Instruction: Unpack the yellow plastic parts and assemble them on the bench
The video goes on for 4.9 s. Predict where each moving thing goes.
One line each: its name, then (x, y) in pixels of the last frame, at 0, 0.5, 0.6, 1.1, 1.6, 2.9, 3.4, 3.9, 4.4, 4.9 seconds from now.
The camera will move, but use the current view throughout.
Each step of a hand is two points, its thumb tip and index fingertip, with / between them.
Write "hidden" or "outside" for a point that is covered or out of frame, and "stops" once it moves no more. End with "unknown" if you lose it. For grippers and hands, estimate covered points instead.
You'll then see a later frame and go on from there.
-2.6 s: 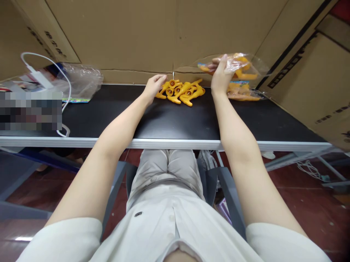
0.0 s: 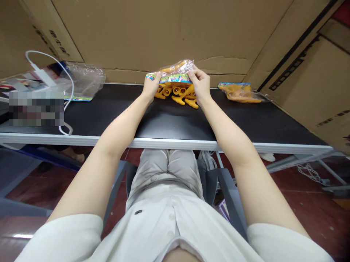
clear plastic bag with colorful header: (172, 72) (171, 67) (170, 61) (163, 44) (177, 56) (181, 69) (172, 76) (172, 67) (183, 70) (191, 67)
left hand: (164, 66)/(164, 71) (160, 61)/(161, 57) (155, 60)/(158, 52) (143, 48)/(144, 45) (165, 54)/(167, 45) (165, 56)/(160, 70) (146, 56)/(149, 65) (150, 57)/(152, 73) (171, 65)/(157, 79) (175, 76)/(169, 60)
right hand: (184, 67)/(189, 79) (181, 67)/(186, 75) (182, 66)/(184, 73) (192, 65)/(175, 85) (195, 67)/(180, 79) (202, 51)/(192, 71) (187, 61)/(188, 79) (189, 62)/(189, 79) (199, 58)/(193, 76) (209, 64)/(205, 70)

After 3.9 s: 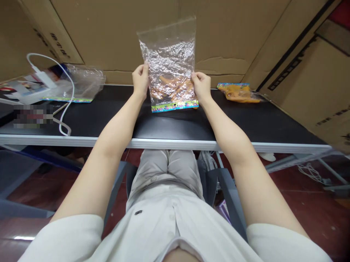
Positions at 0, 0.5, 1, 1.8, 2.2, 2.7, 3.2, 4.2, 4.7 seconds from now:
clear plastic bag with colorful header: (171, 68) (182, 71) (190, 68) (134, 46) (86, 71) (85, 74) (80, 81) (82, 83) (82, 83)
left hand: (149, 58)/(151, 74) (170, 66)/(156, 80) (174, 77)/(168, 61) (137, 77)/(135, 66) (97, 95)/(92, 86) (122, 93)/(114, 82) (115, 100)/(100, 93) (130, 86)/(130, 83) (183, 110)/(193, 105)
right hand: (188, 63)/(188, 79) (198, 59)/(192, 77) (208, 65)/(203, 70) (215, 67)/(208, 65) (207, 68)/(200, 70) (207, 69)/(199, 70) (195, 75)/(192, 78) (192, 81)/(193, 82) (229, 92)/(223, 88)

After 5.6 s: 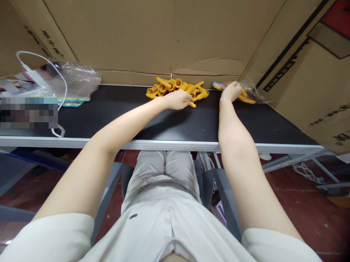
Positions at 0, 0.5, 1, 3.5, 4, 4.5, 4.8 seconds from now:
clear plastic bag with colorful header: (231, 74) (228, 58) (185, 74) (175, 14) (164, 71) (169, 67) (169, 68)
left hand: (188, 103)/(194, 104) (186, 72)/(189, 82) (168, 73)/(173, 71) (141, 33)/(147, 34) (150, 73)/(149, 71) (149, 59)/(150, 67) (152, 65)/(149, 71)

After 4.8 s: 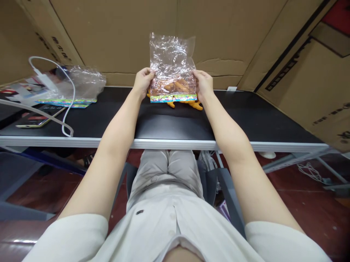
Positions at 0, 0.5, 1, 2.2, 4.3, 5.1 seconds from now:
clear plastic bag with colorful header: (172, 70) (173, 79) (175, 78) (193, 53) (80, 79) (79, 81)
left hand: (155, 67)/(153, 73) (155, 59)/(155, 73) (161, 62)/(157, 71) (189, 92)/(198, 81) (107, 96)/(101, 90) (170, 74)/(171, 64)
right hand: (188, 63)/(190, 74) (188, 63)/(189, 76) (193, 61)/(192, 76) (192, 56)/(190, 64) (185, 73)/(183, 76) (183, 91)/(183, 89)

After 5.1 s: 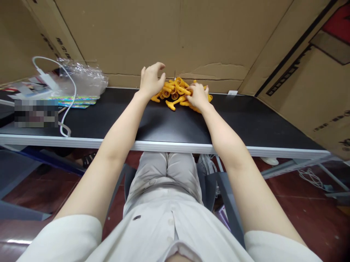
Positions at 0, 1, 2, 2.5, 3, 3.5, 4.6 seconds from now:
left hand: (171, 77)/(172, 67) (174, 84)/(179, 81) (167, 89)/(171, 80) stops
right hand: (184, 94)/(184, 92) (183, 86)/(179, 80) (180, 86)/(178, 84) (183, 89)/(179, 83) stops

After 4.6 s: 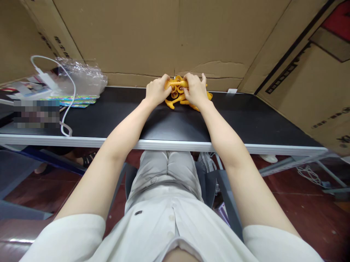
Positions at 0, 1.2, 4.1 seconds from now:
yellow T-handle corkscrew: (168, 83) (154, 82) (112, 88)
yellow plastic corkscrew sleeve: (181, 84) (187, 85) (218, 94)
left hand: (168, 88)/(171, 79) (155, 89)/(157, 80) (132, 81)/(135, 72)
right hand: (184, 87)/(180, 82) (187, 85)/(184, 80) (220, 98)/(219, 95)

